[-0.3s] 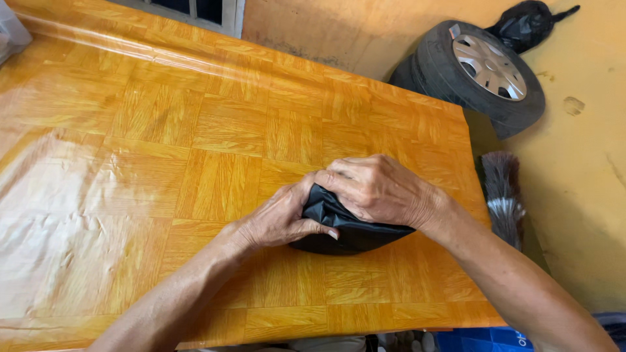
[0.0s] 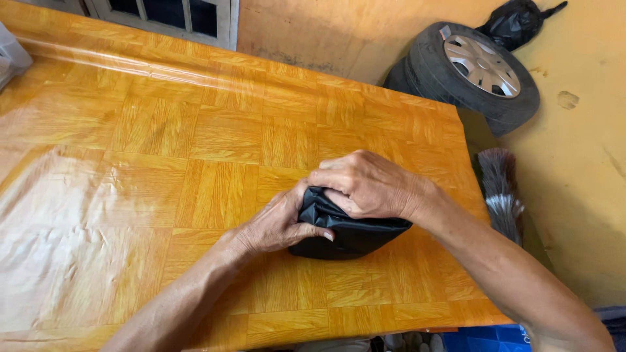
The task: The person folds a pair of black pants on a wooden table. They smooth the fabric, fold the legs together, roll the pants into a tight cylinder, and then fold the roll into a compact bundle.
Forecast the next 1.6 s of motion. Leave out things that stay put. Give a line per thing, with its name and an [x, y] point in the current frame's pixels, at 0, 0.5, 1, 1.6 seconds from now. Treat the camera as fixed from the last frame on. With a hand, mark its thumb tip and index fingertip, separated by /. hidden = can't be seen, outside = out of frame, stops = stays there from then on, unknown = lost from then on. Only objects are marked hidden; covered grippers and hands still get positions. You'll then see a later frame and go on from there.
black folded pants bundle: [344, 227] [353, 219] [332, 200] [339, 205]
left hand: [328, 234]/[325, 187] [333, 225]/[328, 178] [328, 205]/[318, 171] [320, 206]/[314, 183]
right hand: [320, 192]/[319, 193] [296, 192]/[322, 185] [305, 219]/[328, 187] [305, 184]/[310, 185]

